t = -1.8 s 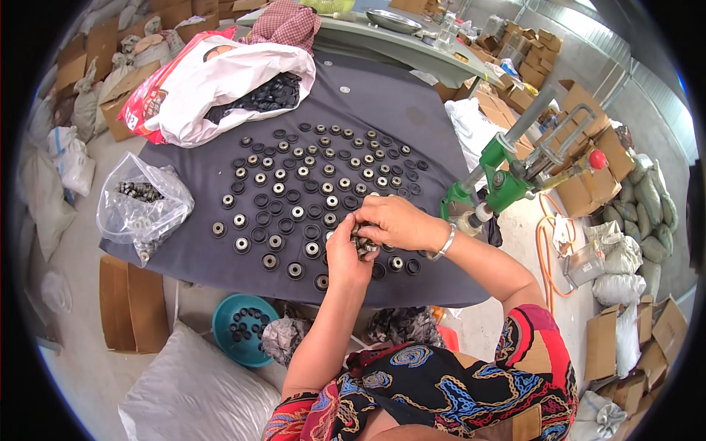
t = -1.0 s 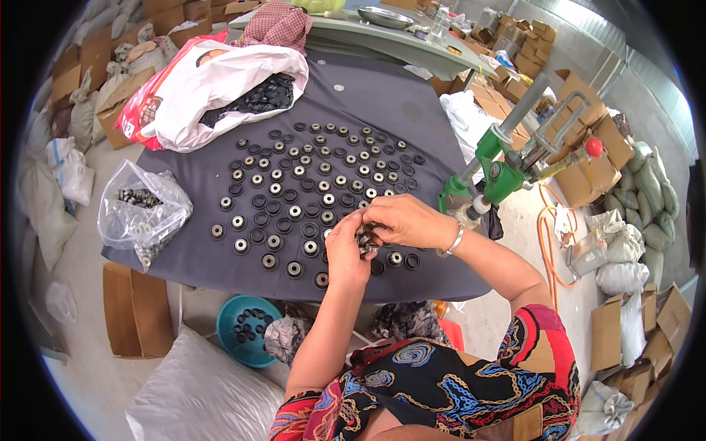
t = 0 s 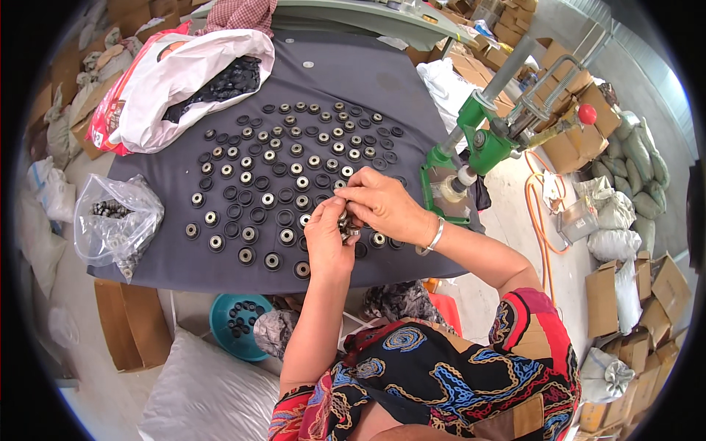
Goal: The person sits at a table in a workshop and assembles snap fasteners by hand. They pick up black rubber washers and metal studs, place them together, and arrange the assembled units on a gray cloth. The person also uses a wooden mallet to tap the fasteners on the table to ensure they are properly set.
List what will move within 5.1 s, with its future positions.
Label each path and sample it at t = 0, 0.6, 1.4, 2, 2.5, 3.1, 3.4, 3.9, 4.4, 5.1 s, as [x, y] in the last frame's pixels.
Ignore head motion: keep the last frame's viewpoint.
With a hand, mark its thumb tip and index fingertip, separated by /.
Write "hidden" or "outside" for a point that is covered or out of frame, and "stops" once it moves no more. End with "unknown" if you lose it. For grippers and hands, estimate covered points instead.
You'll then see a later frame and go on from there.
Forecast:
round metal stud: [340, 190] [351, 196] [387, 126] [384, 128] stops
left hand: [337, 197]/[342, 199] [344, 198]/[345, 199] [323, 199]/[332, 195] [311, 195]/[333, 193] [316, 192]/[338, 200] [314, 193]/[340, 194] stops
right hand: [353, 205]/[342, 193] [359, 203]/[350, 190] [387, 133]/[386, 127] [386, 132]/[384, 125] [343, 213]/[341, 206] [385, 142]/[386, 133] [392, 146]/[393, 137] stops

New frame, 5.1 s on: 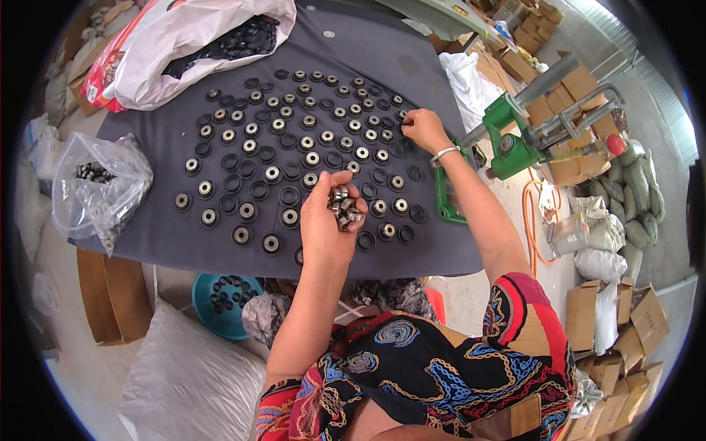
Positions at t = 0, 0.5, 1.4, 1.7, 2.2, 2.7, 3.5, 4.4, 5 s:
handful of metal studs: [345, 206] [351, 210] [367, 213] [372, 214] [365, 217] [354, 215] [343, 206] stops
round metal stud: hidden hidden hidden [376, 182] [384, 167] [407, 140] [411, 143] stops
left hand: [321, 174]/[347, 175] [327, 173]/[353, 175] [360, 184]/[369, 174] [363, 182]/[371, 185] [362, 183]/[365, 187] [350, 181]/[353, 183] [323, 176]/[341, 177] [330, 179]/[343, 180] [334, 179]/[343, 177]
right hand: [406, 129]/[407, 124] [357, 200]/[344, 189] [379, 200]/[369, 191] [380, 187]/[377, 181] [390, 176]/[385, 160] [408, 147]/[408, 137] [360, 230]/[347, 208] [363, 217]/[360, 209] [362, 202]/[357, 194]

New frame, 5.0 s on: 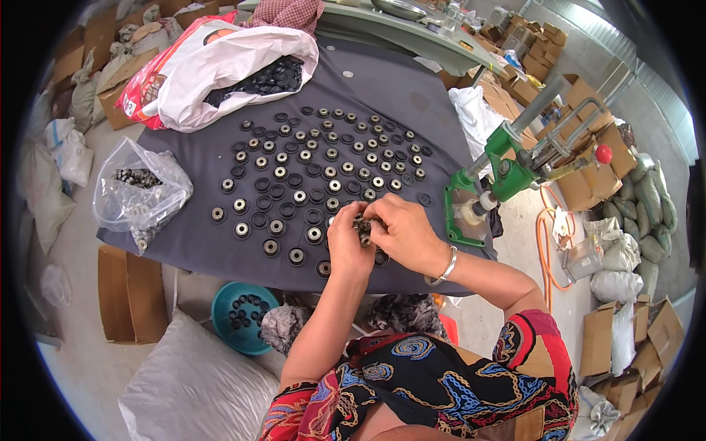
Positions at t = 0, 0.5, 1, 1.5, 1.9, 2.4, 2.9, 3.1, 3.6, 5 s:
handful of metal studs: [363, 228] [376, 232] [360, 228] [357, 229] [357, 228] [368, 236] [355, 227] [359, 227] [357, 228] [380, 235]
round metal stud: hidden hidden [419, 165] [408, 179] stops
round metal stud: hidden hidden hidden hidden hidden hidden [415, 163] [428, 189] [422, 198] hidden
left hand: [352, 204]/[360, 203] [372, 203]/[374, 212] [353, 198]/[362, 203] [345, 199]/[357, 205] [330, 201]/[361, 201] [335, 200]/[368, 205] [325, 200]/[361, 196] [332, 199]/[363, 196] [333, 200]/[361, 199] [376, 206]/[387, 211]
right hand: [376, 223]/[372, 216] [386, 215]/[381, 204] [422, 173]/[420, 163] [411, 181]/[409, 175] [409, 182]/[406, 174] [360, 221]/[356, 213] [416, 173]/[416, 164] [434, 191]/[431, 184] [427, 200]/[425, 194] [398, 215]/[398, 211]

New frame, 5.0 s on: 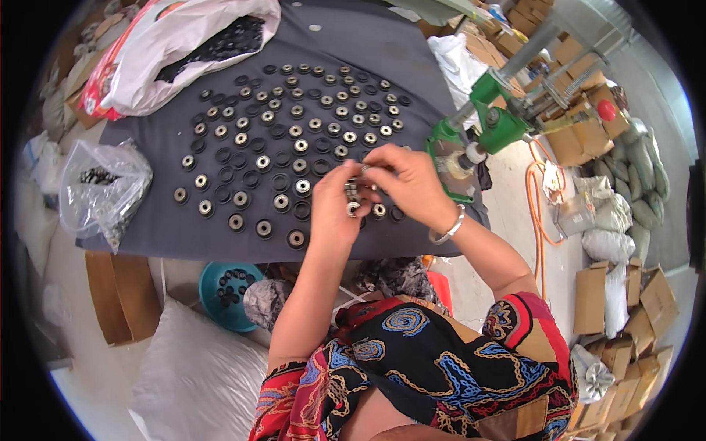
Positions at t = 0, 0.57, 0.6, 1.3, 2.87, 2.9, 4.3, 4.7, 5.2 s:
handful of metal studs: [354, 196] [344, 195] [341, 195] [336, 192] hidden hidden hidden hidden hidden
orange-headed mallet: hidden hidden hidden hidden [433, 259] [433, 259] [433, 259] [434, 257] [448, 257]
round metal stud: [362, 169] [401, 160] [405, 160] [406, 188] [394, 173] stops
left hand: [347, 164]/[360, 169] [346, 163]/[352, 171] [339, 161]/[346, 168] [331, 162]/[339, 165] [86, 182]/[75, 172] [90, 183]/[80, 171] [455, 242]/[453, 240] [448, 245]/[448, 243] [457, 238]/[456, 237]
right hand: [371, 173]/[371, 168] [403, 172]/[400, 159] [411, 170]/[408, 157] [410, 195]/[409, 185] [433, 222]/[442, 226] [436, 223]/[445, 227] [388, 257]/[385, 257] [387, 251]/[387, 255] [418, 244]/[419, 246]

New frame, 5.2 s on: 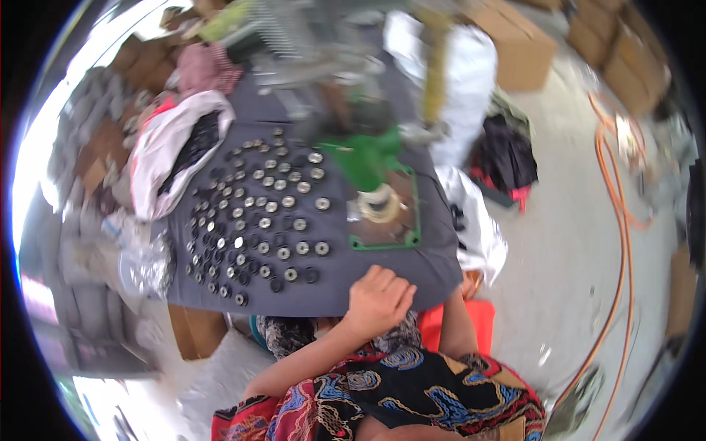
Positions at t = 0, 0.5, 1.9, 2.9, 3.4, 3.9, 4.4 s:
orange-headed mallet: [471, 283] [526, 265] [283, 244] [258, 294] [286, 291] [229, 309] [234, 305]
left hand: [409, 288]/[402, 289] [420, 273]/[408, 275] [271, 317]/[268, 320] [270, 318]/[267, 320] stops
right hand: [458, 263]/[462, 263] [514, 269]/[524, 258] [359, 226]/[332, 186] [352, 269]/[317, 233] [374, 279]/[343, 241] [326, 275]/[291, 245] [332, 279]/[293, 244]

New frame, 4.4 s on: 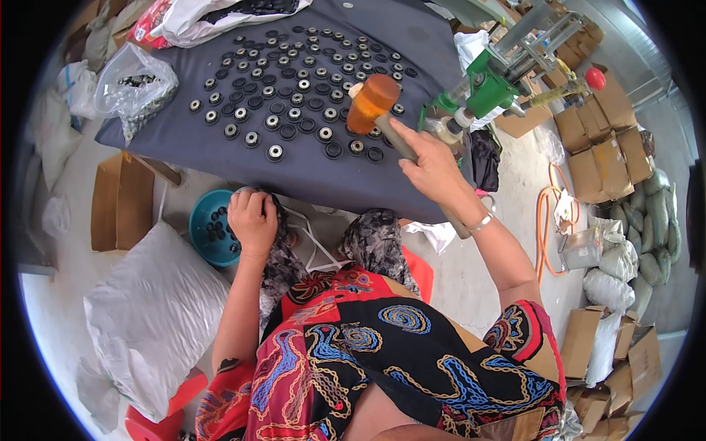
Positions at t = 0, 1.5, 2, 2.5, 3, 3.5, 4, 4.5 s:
orange-headed mallet: [385, 122] [352, 114] [363, 82] [370, 74] [373, 84] [375, 73] [360, 62] [379, 58]
right hand: [407, 164]/[393, 119] [378, 148]/[360, 107] [382, 115]/[371, 77] [385, 104]/[377, 67] [385, 110]/[377, 76] [389, 102]/[381, 64] [377, 91]/[364, 57] [394, 84]/[385, 52]

